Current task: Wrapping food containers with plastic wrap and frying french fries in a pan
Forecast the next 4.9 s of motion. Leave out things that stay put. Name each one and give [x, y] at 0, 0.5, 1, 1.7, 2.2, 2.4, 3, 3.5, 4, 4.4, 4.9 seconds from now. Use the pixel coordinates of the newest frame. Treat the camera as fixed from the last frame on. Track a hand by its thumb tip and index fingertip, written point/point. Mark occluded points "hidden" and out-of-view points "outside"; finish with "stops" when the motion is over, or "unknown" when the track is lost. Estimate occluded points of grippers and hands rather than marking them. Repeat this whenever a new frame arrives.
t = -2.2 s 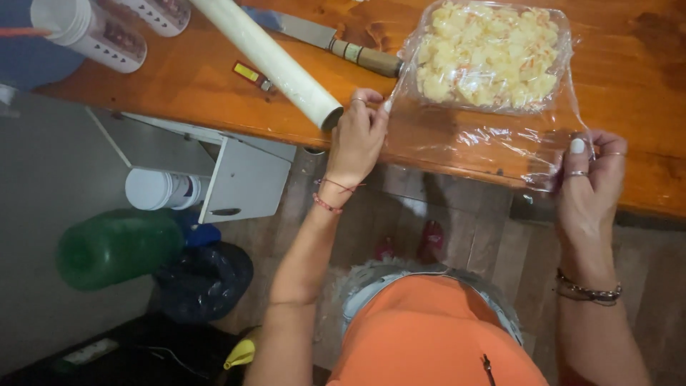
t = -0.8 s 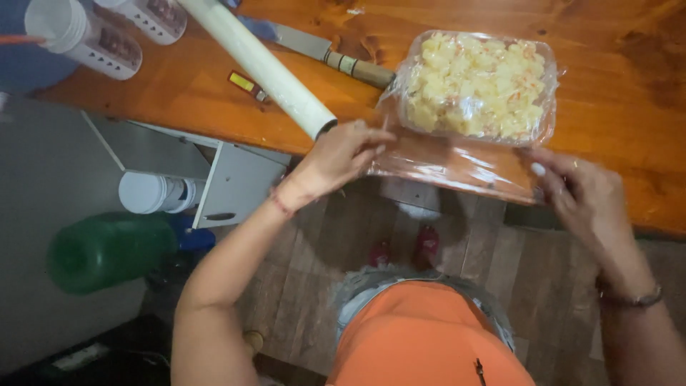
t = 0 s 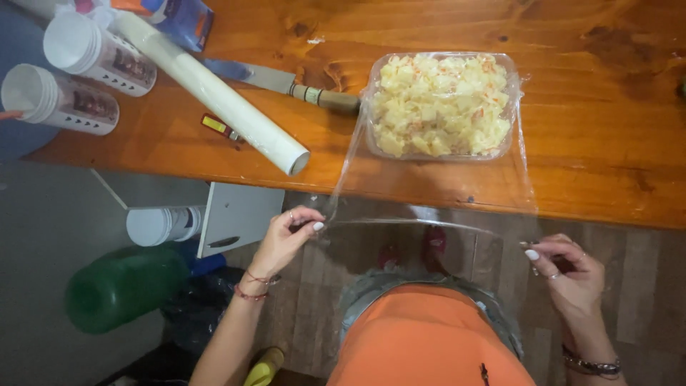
clear container of potato salad with plastic film: [442, 105] [442, 105] [456, 108] [440, 165] [399, 213] [404, 222] [405, 249] [402, 259] [420, 284] [423, 285] [430, 279]
sheet of clear plastic wrap: [434, 155] [446, 147] [452, 138] [448, 168] [427, 213] [411, 226] [417, 252] [436, 259] [424, 281] [426, 283] [433, 277]
left hand: [318, 225]/[324, 221] [364, 238]/[378, 221] [479, 44]/[423, 65] [431, 115]/[447, 118] [350, 186]/[393, 180] [353, 197]/[396, 186] [346, 225]/[398, 208] [346, 238]/[395, 220] [351, 241]/[399, 224] [350, 236]/[397, 219] [348, 222]/[397, 208]
right hand: [529, 253]/[534, 251] [493, 266]/[487, 256] [459, 178]/[453, 170] [493, 208]/[478, 183] [570, 213]/[541, 181] [482, 210]/[445, 205] [473, 230]/[470, 238] [538, 221]/[535, 225] [453, 244]/[455, 229] [453, 242]/[451, 231] [435, 237]/[444, 217]

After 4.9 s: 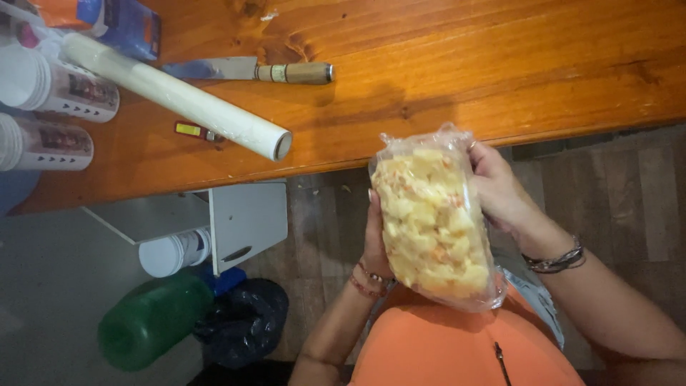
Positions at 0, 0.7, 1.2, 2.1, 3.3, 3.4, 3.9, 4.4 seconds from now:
clear container of potato salad with plastic film: [432, 222] [391, 144] [394, 147] [421, 149] [495, 145] [497, 145] [510, 143] [517, 136]
sheet of clear plastic wrap: [435, 220] [398, 147] [400, 148] [421, 147] [485, 135] [488, 136] [498, 134] [511, 131]
left hand: [336, 185]/[385, 161] [315, 145]/[363, 117] [312, 149]/[365, 119] [353, 156]/[401, 135] [434, 69]/[434, 82] [429, 64]/[430, 80] [457, 58]/[440, 85] [449, 74]/[451, 95]
right hand: [429, 180]/[435, 158] [471, 208]/[469, 215] [469, 201]/[463, 210] [532, 138]/[453, 146] [584, 135]/[518, 95] [584, 134]/[517, 94] [595, 128]/[523, 95] [610, 117]/[529, 88]

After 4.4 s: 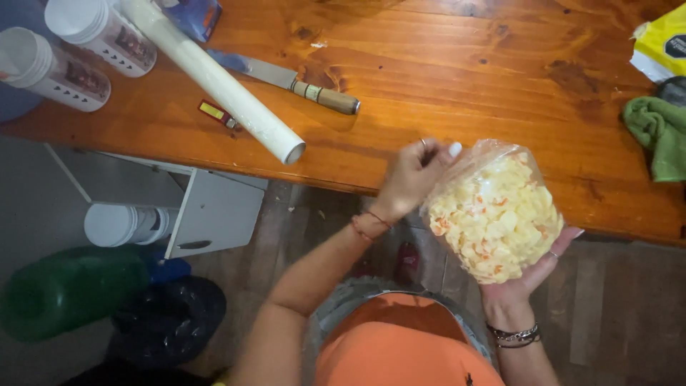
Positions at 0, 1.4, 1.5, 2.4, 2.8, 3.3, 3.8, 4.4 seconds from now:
clear container of potato salad with plastic film: [494, 214] [538, 84] [550, 34] outside outside outside stops
sheet of clear plastic wrap: [491, 209] [538, 84] [550, 34] outside outside outside stops
green cloth: [657, 133] [657, 133] [657, 133] [657, 133] [657, 133] [657, 133] [657, 133] outside
left hand: [456, 149]/[452, 165] [500, 25]/[510, 31] outside outside outside outside outside outside
right hand: [568, 221]/[512, 180] [672, 22]/[601, 29] outside outside outside outside outside [685, 198]/outside

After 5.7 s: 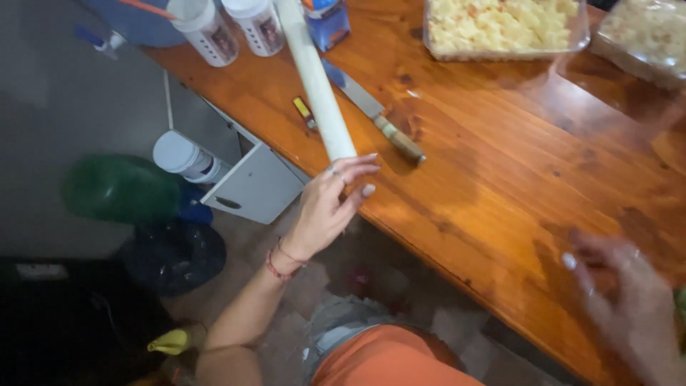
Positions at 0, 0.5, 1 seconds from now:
open clear container of potato salad: [504, 25] [501, 15] [487, 13]
left hand: [374, 184]/[380, 168] [414, 6]/[413, 25] outside
right hand: [577, 263]/[580, 242] [586, 29]/[578, 37] [537, 51]/[529, 56]

